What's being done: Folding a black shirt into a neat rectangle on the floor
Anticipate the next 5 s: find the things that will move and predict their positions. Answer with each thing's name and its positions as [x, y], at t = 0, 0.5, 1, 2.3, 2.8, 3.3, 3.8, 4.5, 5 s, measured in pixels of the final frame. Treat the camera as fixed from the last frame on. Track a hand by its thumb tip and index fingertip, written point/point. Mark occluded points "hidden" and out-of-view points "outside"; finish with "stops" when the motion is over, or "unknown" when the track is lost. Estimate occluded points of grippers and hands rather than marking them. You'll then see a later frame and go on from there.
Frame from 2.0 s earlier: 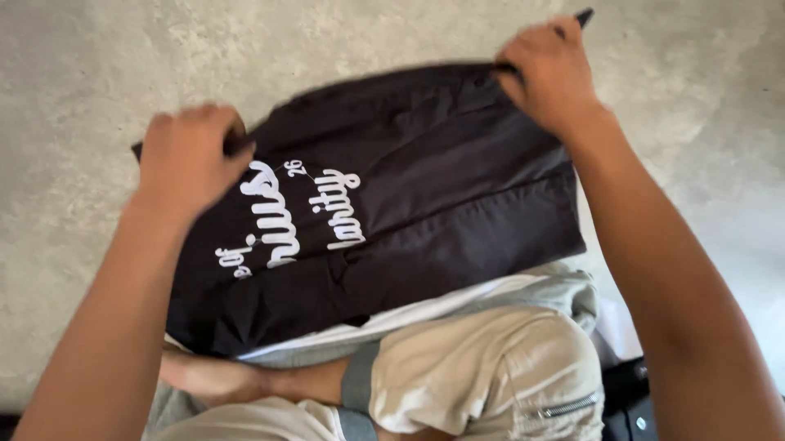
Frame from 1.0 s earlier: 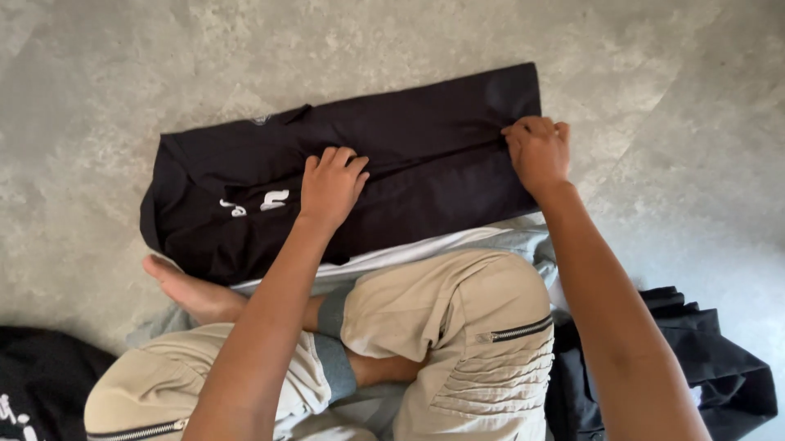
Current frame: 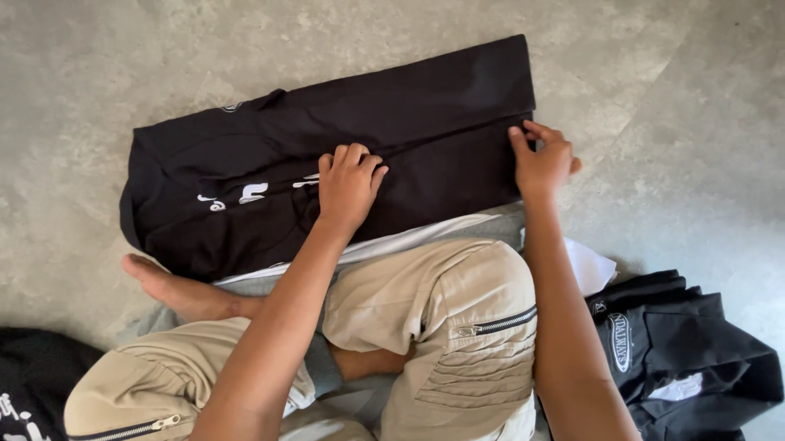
left hand: [385, 167]/[375, 165] [390, 165]/[380, 151] [383, 174]/[374, 151] [375, 156]/[367, 147] [337, 97]/[325, 85] [383, 155]/[382, 129] [371, 130]/[373, 127] [407, 150]/[399, 148] [404, 152]/[397, 131]
right hand: [513, 131]/[526, 126] [524, 126]/[534, 127] [529, 125]/[536, 124] [516, 109]/[530, 85] [528, 82]/[536, 77] [491, 111]/[491, 103] [438, 120]/[441, 117] [520, 118]/[531, 117] [523, 104]/[535, 112]

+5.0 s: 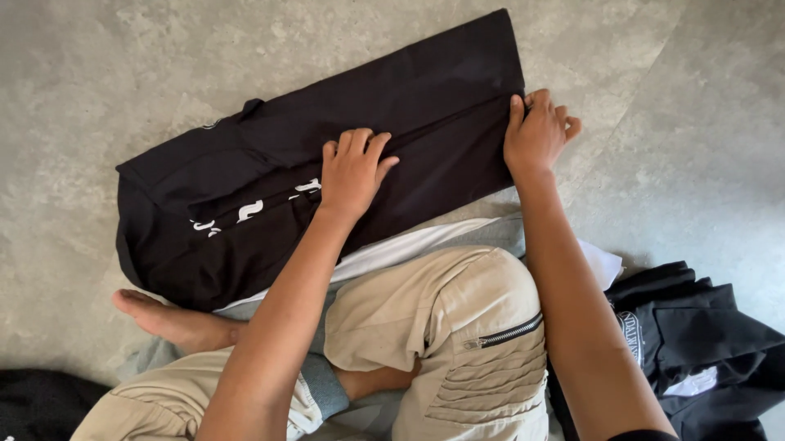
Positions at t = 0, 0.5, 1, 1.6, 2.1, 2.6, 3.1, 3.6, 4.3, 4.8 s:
black button-up shirt: [321, 169] [316, 166] [243, 179] [226, 199] [228, 199] [230, 199] [232, 201] [230, 197] [199, 196] [191, 198]
left hand: [394, 160]/[384, 138] [364, 138]/[347, 141] [308, 156]/[290, 152] [347, 163]/[329, 141] [403, 174]/[380, 141] [405, 174]/[383, 142] [405, 172]/[382, 140] [406, 168]/[381, 138] [331, 130]/[347, 124] [329, 147]/[345, 152]
right hand: [514, 100]/[526, 108] [448, 128]/[457, 87] [449, 120]/[458, 126] [421, 148]/[436, 147] [429, 144]/[435, 150] [425, 145]/[436, 139] [417, 134]/[428, 140] [421, 130]/[431, 128] [329, 153]/[341, 135] [301, 189]/[319, 172]

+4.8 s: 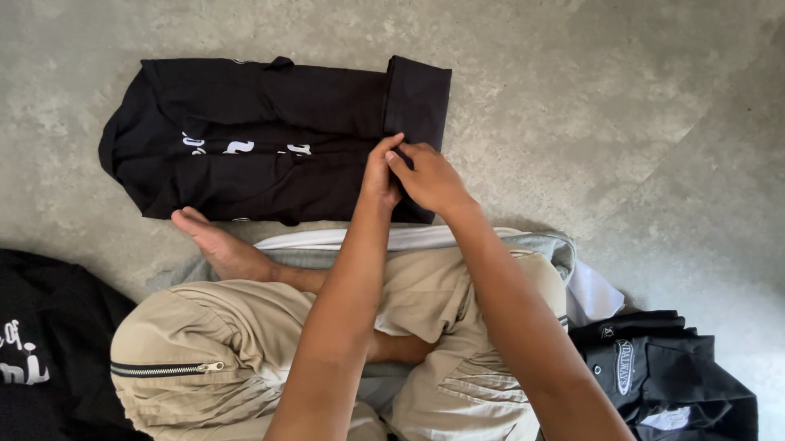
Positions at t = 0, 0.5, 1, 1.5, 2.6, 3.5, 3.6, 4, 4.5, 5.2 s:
black button-up shirt: [276, 141] [275, 140] [276, 141] [276, 140] [280, 140] [283, 143] [284, 146] [286, 146] [305, 143] [324, 151]
left hand: [399, 134]/[408, 144] [395, 120]/[385, 127] [390, 128]/[384, 116] [385, 116]/[358, 103] [398, 141]/[369, 133] [390, 168]/[380, 167] [391, 170]/[379, 170] [415, 143]/[399, 114] [443, 126]/[429, 107] [401, 104]/[400, 95]
right hand: [391, 154]/[400, 148] [376, 173]/[386, 162] [383, 171]/[397, 155] [388, 166]/[397, 157] [443, 130]/[454, 112] [407, 144]/[400, 127] [401, 155]/[398, 137] [446, 143]/[454, 129] [449, 125]/[450, 130] [427, 111]/[420, 97]

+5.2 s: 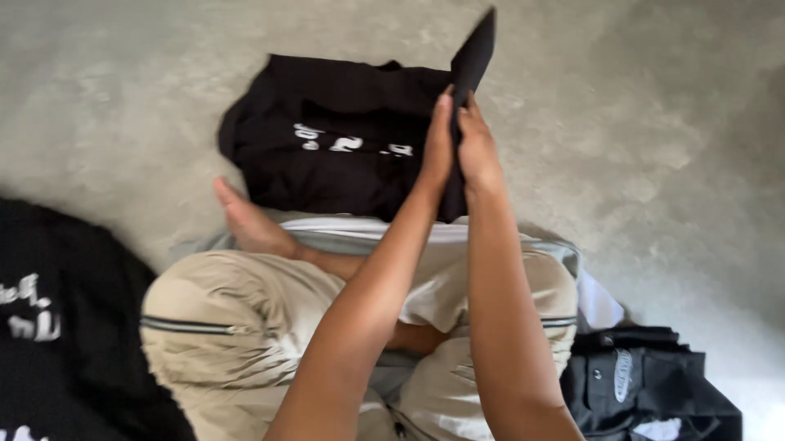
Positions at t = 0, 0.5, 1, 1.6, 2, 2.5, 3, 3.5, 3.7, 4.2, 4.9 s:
black button-up shirt: [356, 141] [316, 132] [330, 137] [383, 116] [373, 128] [382, 159] [387, 153] [385, 142] [382, 132] [380, 132] [381, 142]
left hand: [434, 104]/[431, 97] [246, 130]/[278, 122] [261, 128]/[299, 118] [286, 115]/[313, 113] [344, 152]/[302, 145] [337, 168]/[311, 163] [331, 106]/[309, 108] [299, 101]/[300, 104] [291, 90]/[286, 90] [362, 135]/[344, 101] [356, 165]/[334, 131]
right hand: [461, 111]/[454, 99] [357, 127]/[367, 103] [386, 155]/[389, 154] [429, 143]/[444, 151] [426, 192]/[433, 180] [440, 184]/[461, 179] [436, 132]/[453, 127] [463, 103]/[458, 103] [469, 96]/[481, 77] [410, 132]/[428, 100] [417, 165]/[439, 137]

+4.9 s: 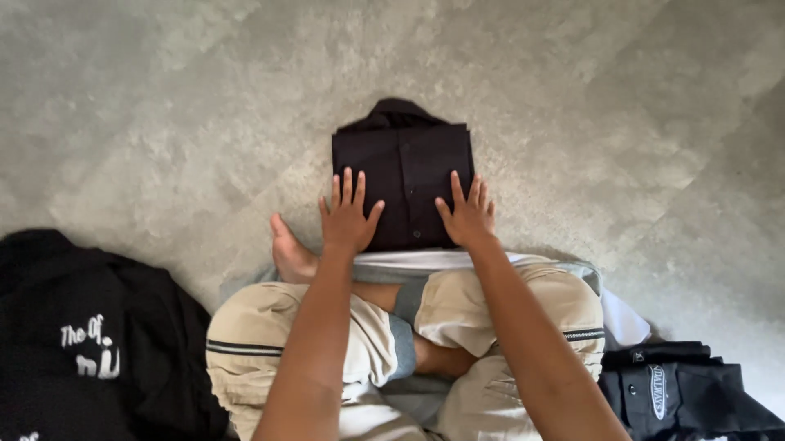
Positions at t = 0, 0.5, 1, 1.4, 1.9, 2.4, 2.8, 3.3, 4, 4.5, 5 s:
left hand: [383, 203]/[362, 174] [378, 211]/[353, 185] [356, 162]/[332, 153] [346, 153]/[335, 151] [347, 152]/[335, 142] [378, 162]/[357, 139] [424, 176]/[409, 162] [394, 169]/[380, 168] [343, 191]/[328, 191] [331, 174]/[324, 167] [349, 179]/[337, 187]
right hand: [437, 200]/[455, 174] [428, 214]/[444, 185] [451, 172]/[470, 153] [456, 154]/[467, 147] [469, 147]/[481, 130] [437, 158]/[461, 136] [438, 187]/[446, 179] [431, 196]/[422, 190] [452, 191]/[464, 185] [447, 192]/[454, 194] [444, 189]/[456, 190]

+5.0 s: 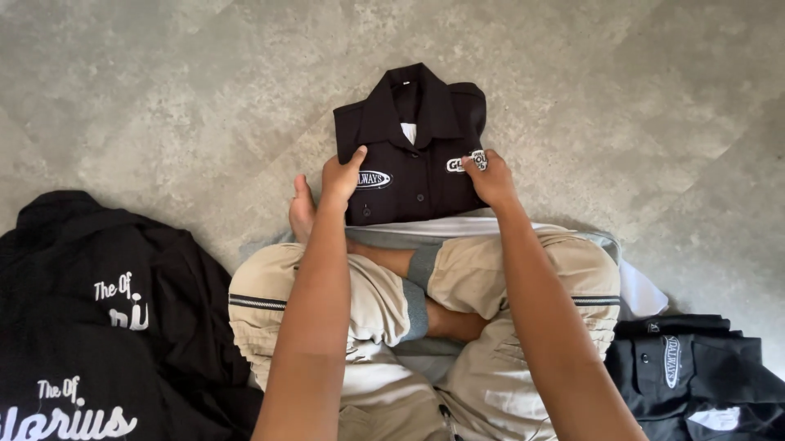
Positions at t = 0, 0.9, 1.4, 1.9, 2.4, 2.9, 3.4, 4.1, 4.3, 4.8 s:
black button-up shirt: [411, 149] [417, 156] [419, 161] [416, 152] [417, 154] [419, 163] [422, 168] outside [741, 423] [688, 404]
left hand: [367, 147]/[354, 156] [362, 146]/[350, 127] [353, 124]/[341, 118] [350, 107]/[334, 89] [397, 129]/[383, 104] [370, 158]/[347, 165] [373, 156]/[361, 149] outside [768, 371]/[757, 333] [679, 355]/[677, 324]
right hand: [463, 159]/[475, 160] [454, 153]/[478, 130] [472, 122]/[478, 111] [476, 113]/[486, 93] [437, 131]/[456, 109] [464, 165]/[478, 166] [470, 164]/[476, 159] outside outside outside

